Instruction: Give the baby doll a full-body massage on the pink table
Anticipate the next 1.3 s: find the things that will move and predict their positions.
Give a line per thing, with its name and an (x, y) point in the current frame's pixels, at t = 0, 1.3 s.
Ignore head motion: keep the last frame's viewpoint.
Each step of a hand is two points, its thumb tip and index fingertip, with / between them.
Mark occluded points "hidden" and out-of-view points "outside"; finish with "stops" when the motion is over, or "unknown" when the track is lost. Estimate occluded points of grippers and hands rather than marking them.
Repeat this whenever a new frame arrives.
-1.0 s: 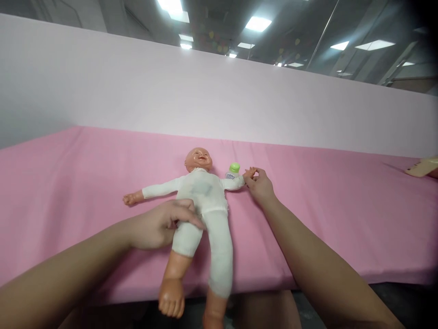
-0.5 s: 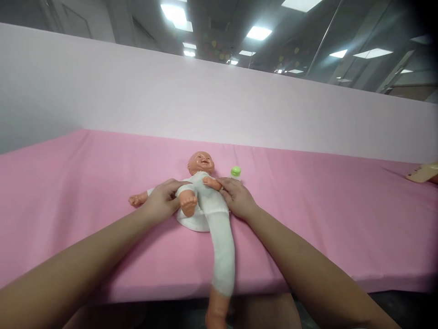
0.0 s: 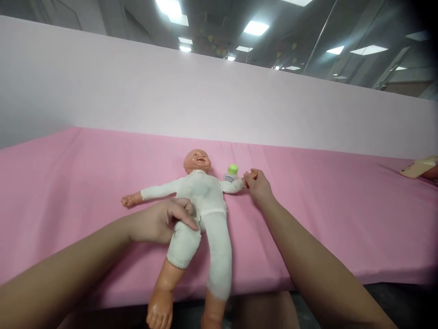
left hand: (190, 244)/(201, 233) (185, 220)/(191, 209)

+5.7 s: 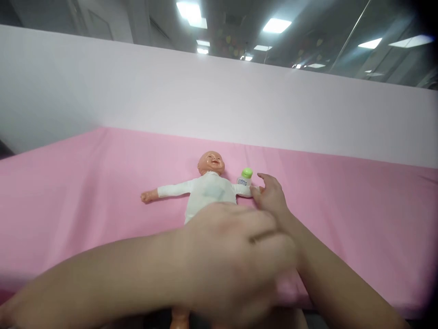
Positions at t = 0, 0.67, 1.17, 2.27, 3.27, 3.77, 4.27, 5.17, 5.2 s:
baby doll in white bodysuit: (211, 200) (216, 201) (224, 205) (215, 203) stops
left hand: (255, 249)/(259, 248) (198, 190)/(189, 199) unknown
right hand: (252, 187)/(256, 174) (217, 266)/(209, 238) (222, 265)/(208, 259) (217, 301)/(216, 279) (220, 237)/(218, 213) (213, 308)/(219, 284) (221, 225)/(218, 209) outside/(207, 293) outside/(210, 292)

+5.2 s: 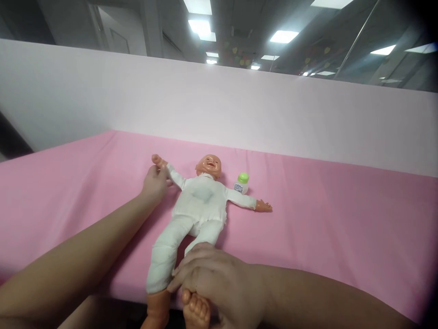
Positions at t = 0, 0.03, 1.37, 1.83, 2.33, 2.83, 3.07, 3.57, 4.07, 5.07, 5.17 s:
left hand: (167, 165)/(168, 168) (170, 166)/(170, 167) (182, 173)/(181, 169) (195, 187)/(199, 174) unknown
right hand: outside/(183, 302) outside/(185, 301) outside/(196, 292) (209, 234)/(211, 210) outside/(197, 286) (192, 323)/(200, 274) (207, 242)/(210, 221) (199, 287)/(201, 253) outside/(190, 306) (204, 236)/(196, 219) (204, 237)/(196, 220)

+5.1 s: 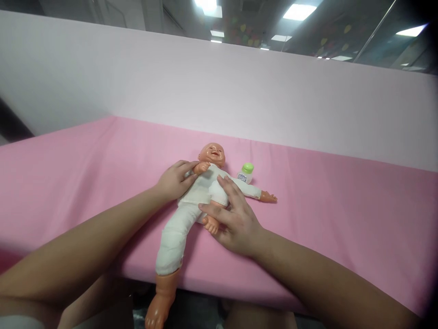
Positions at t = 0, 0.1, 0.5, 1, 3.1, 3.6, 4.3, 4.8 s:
baby doll in white bodysuit: (205, 193) (205, 193) (207, 193) (207, 194) (187, 187) (197, 187) (204, 189) (203, 185)
left hand: (197, 175)/(201, 163) (197, 174)/(201, 162) (176, 160)/(169, 152) (168, 163)/(163, 156) unknown
right hand: (207, 223)/(200, 207) (208, 224)/(200, 208) (201, 285)/(197, 249) outside/(200, 288) (218, 181)/(218, 155) (233, 183)/(219, 176) (225, 184)/(224, 175) (225, 182)/(223, 174)

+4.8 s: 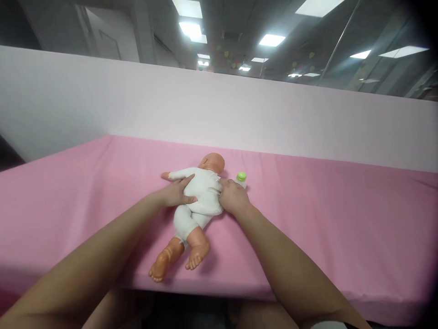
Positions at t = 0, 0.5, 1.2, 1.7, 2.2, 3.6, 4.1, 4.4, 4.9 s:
left hand: (198, 199)/(191, 175) (200, 209)/(198, 180) (206, 209)/(206, 179) (204, 199)/(200, 184) (203, 219)/(198, 188) (202, 203)/(208, 200) (206, 205)/(210, 199) (206, 198)/(206, 206) (207, 201)/(212, 194)
right hand: (224, 191)/(221, 185) (226, 178)/(226, 183) (220, 187)/(216, 186) (214, 187)/(211, 186) (204, 221)/(210, 184) (213, 203)/(217, 207) (214, 203)/(212, 199) (214, 203)/(213, 200) (216, 201)/(211, 196)

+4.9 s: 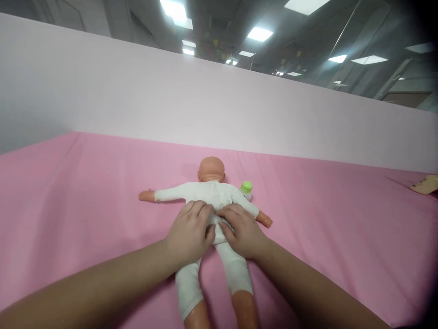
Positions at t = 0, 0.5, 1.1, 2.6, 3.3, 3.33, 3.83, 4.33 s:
left hand: (211, 223)/(216, 214) (210, 212)/(205, 221) (211, 210)/(216, 210) (213, 211)/(216, 194) (211, 212)/(213, 195) (211, 212)/(213, 195) (214, 213)/(214, 197) (215, 213)/(214, 196)
right hand: (222, 223)/(215, 216) (221, 207)/(220, 219) (218, 210)/(214, 209) (219, 211)/(217, 194) (218, 212)/(216, 193) stops

